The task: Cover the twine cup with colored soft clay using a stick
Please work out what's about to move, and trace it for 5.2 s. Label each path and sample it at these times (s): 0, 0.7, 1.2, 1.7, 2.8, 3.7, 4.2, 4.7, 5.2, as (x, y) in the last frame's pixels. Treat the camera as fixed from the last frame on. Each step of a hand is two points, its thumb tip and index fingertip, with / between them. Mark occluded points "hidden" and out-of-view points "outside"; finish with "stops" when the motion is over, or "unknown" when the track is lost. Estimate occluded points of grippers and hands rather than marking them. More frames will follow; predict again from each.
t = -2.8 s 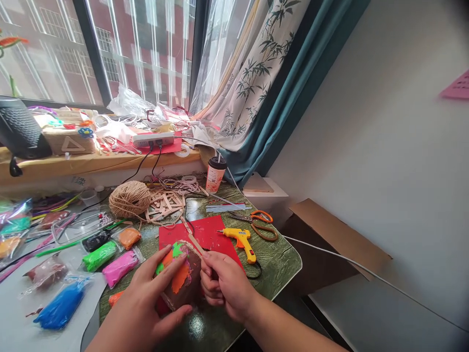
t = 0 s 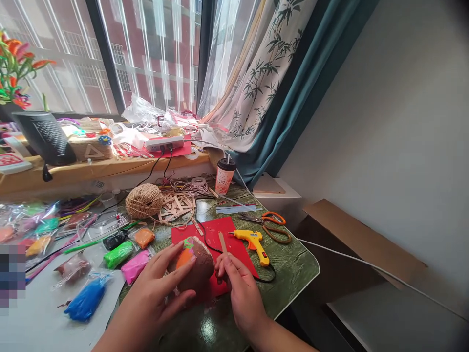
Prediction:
wooden craft stick: (224, 245) (194, 280) (198, 271) (200, 268) (206, 267) (210, 264) (211, 263) (214, 267) (220, 279)
left hand: (188, 285)/(196, 258) (187, 289)/(172, 241) (187, 289)/(167, 239) (187, 288)/(168, 239) (190, 291)/(177, 248) (190, 290)/(179, 249) (190, 291)/(179, 248) (189, 290)/(177, 249) (187, 286)/(187, 248)
right hand: (227, 256)/(222, 277) (200, 284)/(209, 322) (202, 272)/(212, 307) (204, 270)/(213, 303) (211, 268)/(220, 300) (214, 267)/(228, 292) (217, 266)/(232, 287) (220, 274)/(235, 296) (229, 284)/(243, 311)

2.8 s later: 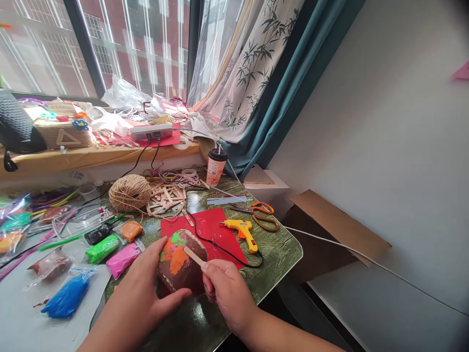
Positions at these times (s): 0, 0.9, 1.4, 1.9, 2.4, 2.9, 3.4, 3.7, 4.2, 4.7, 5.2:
wooden craft stick: (195, 257) (199, 255) (201, 253) (203, 257) (209, 268) (206, 262) (206, 260) (205, 258) (198, 258) (198, 260) (215, 246)
left hand: (179, 281)/(166, 240) (180, 281)/(168, 241) (180, 281)/(167, 241) (178, 280)/(165, 241) (176, 277)/(175, 240) (176, 274)/(180, 244) (177, 274)/(181, 246) (175, 273)/(181, 244) (176, 276)/(188, 245) (178, 275)/(189, 246) (178, 273)/(185, 245)
right hand: (200, 258)/(209, 289) (203, 258)/(217, 280) (206, 256)/(221, 275) (209, 263)/(224, 283) (218, 273)/(232, 297) (215, 268)/(227, 291) (213, 267)/(225, 289) (213, 263)/(224, 286) (203, 261)/(214, 285) (203, 265)/(211, 291) (221, 253)/(230, 280)

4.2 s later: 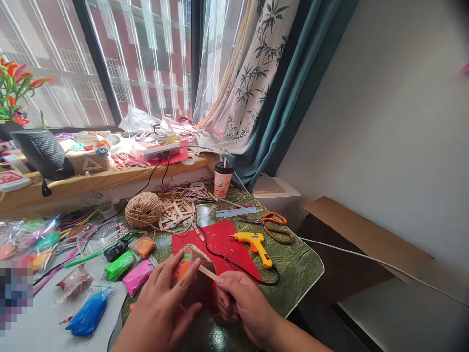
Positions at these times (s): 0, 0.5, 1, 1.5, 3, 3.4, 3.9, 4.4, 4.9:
wooden craft stick: (210, 274) (210, 276) (226, 261) (220, 266) (209, 270) (219, 259) (204, 279) (194, 271) (191, 272)
left hand: (189, 293)/(200, 260) (191, 292)/(201, 261) (190, 290)/(197, 260) (190, 291)/(197, 260) (194, 293)/(191, 251) (194, 296)/(203, 266) (190, 297)/(178, 251) (198, 317)/(182, 255) (196, 315)/(186, 255)
right hand: (215, 277)/(227, 303) (215, 281)/(225, 309) (233, 268)/(244, 297) (226, 273)/(233, 302) (216, 276)/(224, 310) (225, 264)/(229, 295) (210, 285)/(218, 321) (202, 273)/(208, 314) (195, 276)/(209, 322)

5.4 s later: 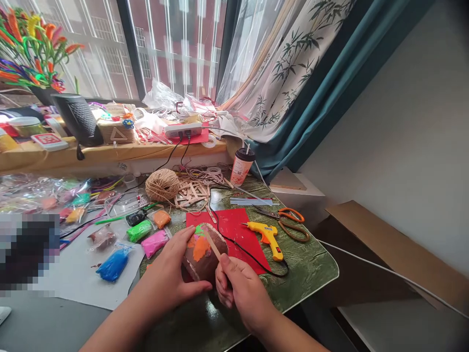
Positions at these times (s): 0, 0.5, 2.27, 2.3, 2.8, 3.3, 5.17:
clay-covered brown twine cup: (204, 254) (205, 255) (207, 245) (202, 244) (194, 253) (198, 255) (203, 258)
wooden craft stick: (213, 246) (204, 254) (245, 233) (244, 233) (237, 239) (241, 239) hidden
right hand: (221, 253)/(222, 286) (211, 256)/(219, 293) (252, 245)/(232, 261) (252, 245)/(231, 262) (243, 256)/(223, 271) (246, 255)/(228, 268) unknown

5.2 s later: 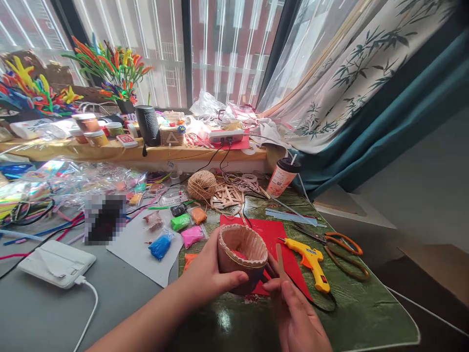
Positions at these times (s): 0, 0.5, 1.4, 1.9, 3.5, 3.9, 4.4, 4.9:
clay-covered brown twine cup: (242, 258) (244, 254) (251, 248) (251, 248) (251, 248) (251, 248) (251, 248) (234, 247)
wooden craft stick: hidden (281, 260) (247, 285) (249, 285) (243, 301) (261, 286) (288, 261) (281, 258)
bag of bright orange clay: (191, 261) (191, 261) (210, 259) (224, 270) (233, 279) (223, 265) (228, 258) (228, 258)
left hand: (248, 278)/(236, 231) (247, 286)/(235, 229) (205, 266)/(212, 257) (218, 281)/(231, 265) (231, 298)/(236, 276) (211, 271)/(220, 259) (230, 262)/(229, 233) (229, 254)/(224, 223)

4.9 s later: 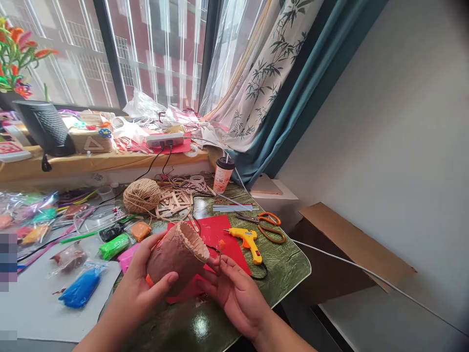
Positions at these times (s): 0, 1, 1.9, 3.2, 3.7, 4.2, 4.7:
clay-covered brown twine cup: (177, 258) (184, 256) (184, 265) (180, 257) stops
wooden craft stick: (221, 253) (218, 252) (195, 262) (190, 268) (188, 266) (193, 263) (197, 260)
left hand: (173, 269)/(166, 236) (181, 280)/(162, 234) (184, 283)/(178, 245) (179, 274)/(179, 246) (174, 277)/(178, 249) (173, 277)/(179, 250) (173, 277)/(179, 253)
right hand: (220, 261)/(218, 262) (225, 255)/(220, 257) (213, 282)/(197, 262) (202, 274)/(200, 291) (199, 273)/(196, 288) (203, 267)/(200, 283) (207, 265)/(203, 280)

